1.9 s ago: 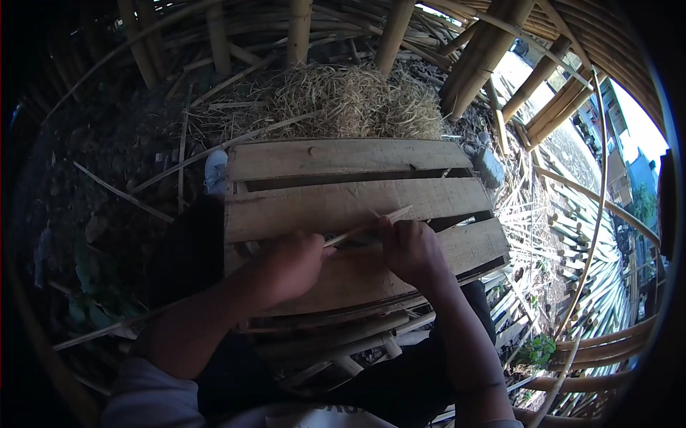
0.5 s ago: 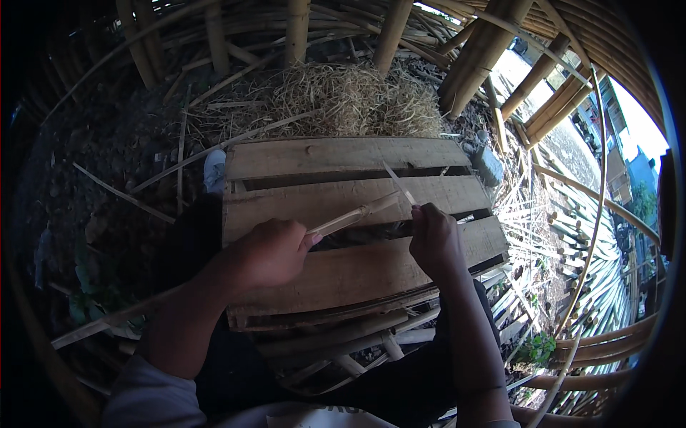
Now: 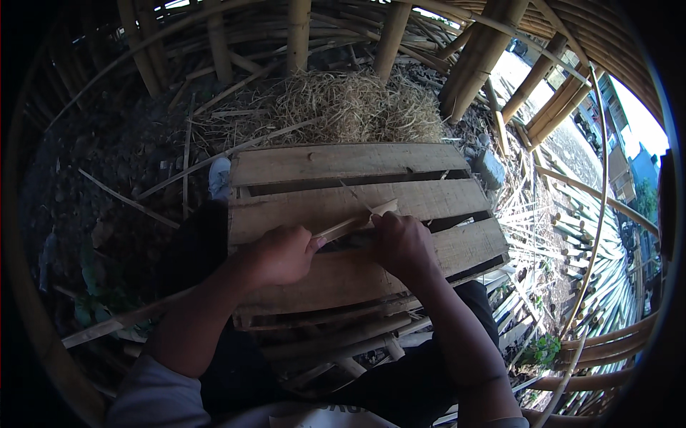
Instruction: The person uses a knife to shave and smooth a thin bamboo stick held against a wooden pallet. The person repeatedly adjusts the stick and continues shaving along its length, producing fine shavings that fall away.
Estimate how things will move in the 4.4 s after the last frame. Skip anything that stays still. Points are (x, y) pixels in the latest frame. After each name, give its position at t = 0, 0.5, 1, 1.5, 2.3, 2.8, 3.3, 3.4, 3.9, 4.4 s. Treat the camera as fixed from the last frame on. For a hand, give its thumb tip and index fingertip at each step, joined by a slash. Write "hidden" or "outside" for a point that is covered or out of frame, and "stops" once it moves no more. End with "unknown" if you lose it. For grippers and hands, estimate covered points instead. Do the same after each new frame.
small knife with pink handle: (370, 211) (371, 213) (369, 208) (412, 192) (379, 207) (369, 210) (367, 211) (368, 211) (365, 209) (442, 195)
right hand: (376, 219)/(386, 233) (372, 219)/(383, 229) (380, 215)/(388, 222) (408, 196)/(409, 222) (387, 218)/(394, 226) (371, 220)/(379, 224) (371, 221)/(378, 217) (373, 220)/(379, 215) (375, 217)/(380, 214) (430, 214)/(436, 215)

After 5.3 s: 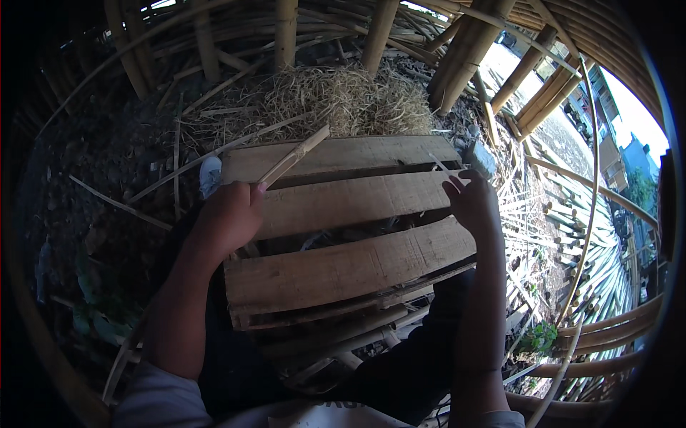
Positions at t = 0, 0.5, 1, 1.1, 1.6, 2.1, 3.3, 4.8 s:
long thin bamboo strip: (265, 183) (298, 196) (316, 213) (314, 215) (336, 220) (321, 250) (323, 254) (325, 235)
small knife with pink handle: (449, 174) (477, 276) (519, 239) (527, 231) (426, 169) (473, 161) (340, 243) (352, 225)
left hand: (259, 185)/(246, 208) (295, 195)/(276, 215) (317, 213)/(292, 238) (314, 217)/(290, 239) (332, 227)/(317, 233) (316, 259)/(298, 267) (316, 261)/(305, 267) (323, 236)/(312, 255)
right hand: (449, 182)/(458, 187) (485, 271)/(484, 287) (504, 255)/(505, 265) (524, 225)/(518, 238) (380, 171)/(389, 186) (442, 165)/(448, 179) (345, 252)/(361, 259) (373, 216)/(377, 240)

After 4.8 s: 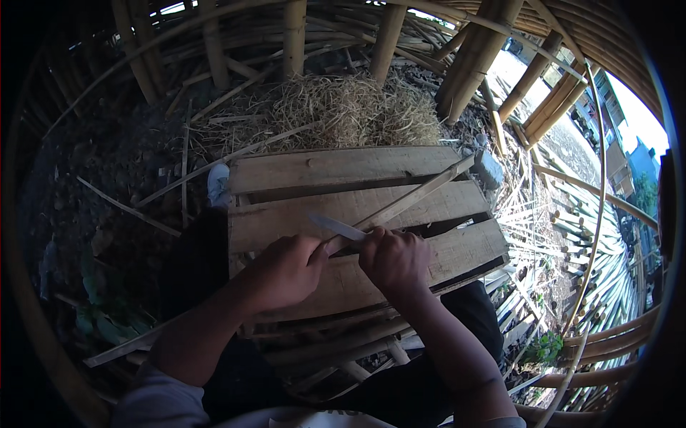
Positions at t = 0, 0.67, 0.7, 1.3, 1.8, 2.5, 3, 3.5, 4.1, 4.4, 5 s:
long thin bamboo strip: (331, 246) (332, 245) (332, 245) (332, 241) (331, 245) (332, 248) (329, 253) (339, 258) (336, 252) (317, 230) (314, 232)
small knife with pink handle: (358, 235) (373, 220) (363, 227) (375, 215) (392, 206) (375, 231) (441, 194) (450, 198) (468, 193) (483, 194) (483, 197)
left hand: (329, 247)/(317, 265) (329, 250)/(317, 263) (328, 251)/(316, 264) (328, 246)/(313, 262) (327, 250)/(311, 266) (325, 253)/(308, 270) (325, 257)/(307, 274) (333, 261)/(315, 272) (331, 256)/(311, 271) (311, 236)/(295, 252) (310, 236)/(293, 253)
right hand: (380, 227)/(383, 251) (392, 220)/(392, 249) (389, 222)/(390, 251) (397, 215)/(397, 245) (403, 211)/(405, 236) (402, 218)/(405, 243) (446, 200)/(444, 224) (461, 195)/(461, 220) (481, 179)/(475, 215) (482, 191)/(476, 209) (484, 202)/(485, 211)

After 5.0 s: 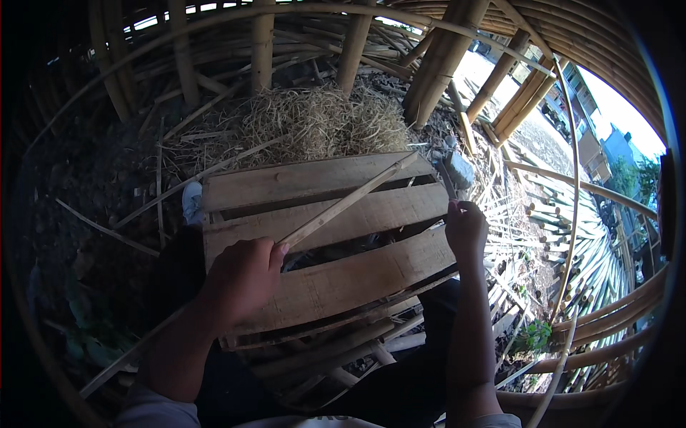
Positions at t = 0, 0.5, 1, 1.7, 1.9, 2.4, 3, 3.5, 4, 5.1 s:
long thin bamboo strip: (287, 244) (310, 251) (302, 269) (312, 258) (313, 263) (308, 266) (314, 268) (315, 270) (317, 272) (308, 262)
small knife with pink handle: (453, 198) (383, 207) (448, 187) (339, 248) (335, 247) (356, 237) (335, 253) (352, 245) (395, 222) (323, 254)
left hand: (283, 247)/(269, 265) (307, 259)/(291, 270) (303, 275)/(287, 283) (304, 265)/(288, 277) (303, 268)/(290, 278) (301, 269)/(291, 281) (309, 271)/(295, 282) (315, 279)/(299, 285) (313, 279)/(297, 286) (304, 263)/(292, 283)
right hand: (454, 203)/(456, 211) (350, 210)/(357, 231) (416, 189)/(419, 205) (345, 249)/(354, 261) (341, 254)/(348, 263) (375, 240)/(375, 249) (367, 249)/(367, 254) (376, 244)/(378, 257) (401, 229)/(400, 240) (326, 260)/(340, 277)

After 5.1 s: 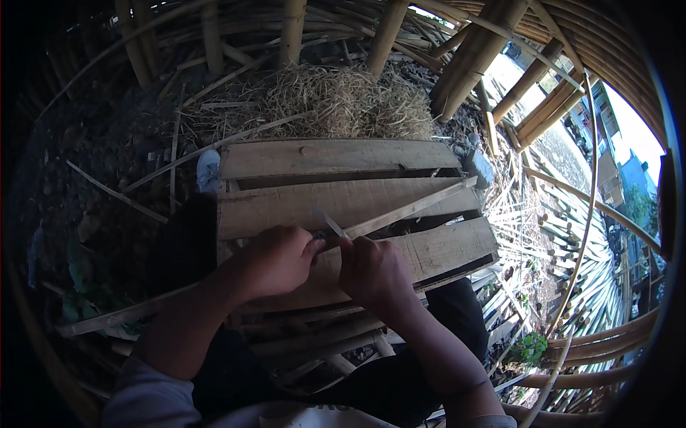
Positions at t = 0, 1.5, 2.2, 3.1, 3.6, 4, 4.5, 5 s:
long thin bamboo strip: (325, 242) (317, 249) (310, 246) (320, 238) (327, 255) (331, 252) stops
small knife with pink handle: (342, 235) (407, 204) (381, 216) (349, 234) (344, 244) (380, 224) (344, 241) (347, 241)
left hand: (321, 243)/(305, 263) (315, 248)/(296, 266) (305, 245)/(289, 268) (314, 246)/(298, 252) (313, 262)/(304, 263) (322, 260)/(310, 263) (311, 264)/(309, 260) (314, 261)/(309, 258)
right hand: (345, 242)/(356, 261) (399, 211)/(407, 236) (379, 225)/(388, 246) (355, 239)/(362, 250) (346, 250)/(362, 264) (376, 232)/(390, 249) (347, 251)/(361, 256) (351, 246)/(365, 253)

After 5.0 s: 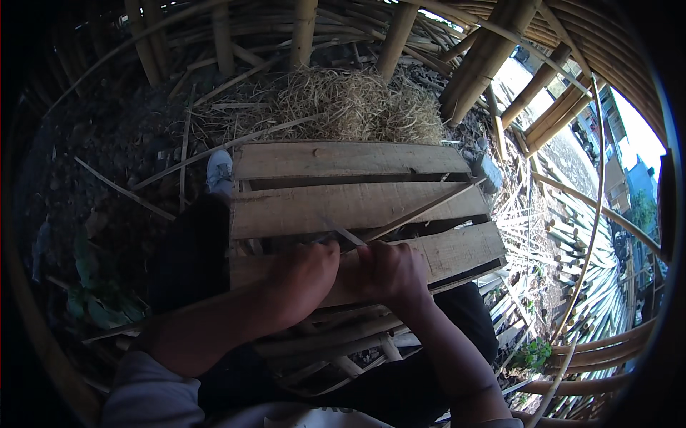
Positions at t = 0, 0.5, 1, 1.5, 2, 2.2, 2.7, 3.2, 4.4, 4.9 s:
long thin bamboo strip: (343, 250) (338, 246) (345, 226) (341, 245) (369, 238) (350, 240) (355, 261) (358, 259) (339, 257) (335, 264)
small knife with pink handle: (358, 243) (356, 247) (401, 212) (408, 187) (403, 209) (382, 228) (346, 263) (353, 257) (352, 260) (378, 221)
left hand: (325, 263)/(320, 259) (333, 254)/(313, 260) (343, 236)/(324, 241) (375, 230)/(354, 243) (348, 251)/(344, 278) (331, 258)/(330, 284) (320, 284)/(318, 316) (324, 295)/(332, 305) (318, 285)/(306, 292) (321, 289)/(306, 294)
right hand: (362, 248)/(376, 255) (368, 253)/(379, 260) (391, 209)/(407, 237) (402, 198)/(406, 215) (403, 219)/(402, 231) (390, 232)/(390, 237) (358, 271)/(372, 284) (362, 265)/(375, 279) (361, 266)/(371, 270) (385, 230)/(394, 238)

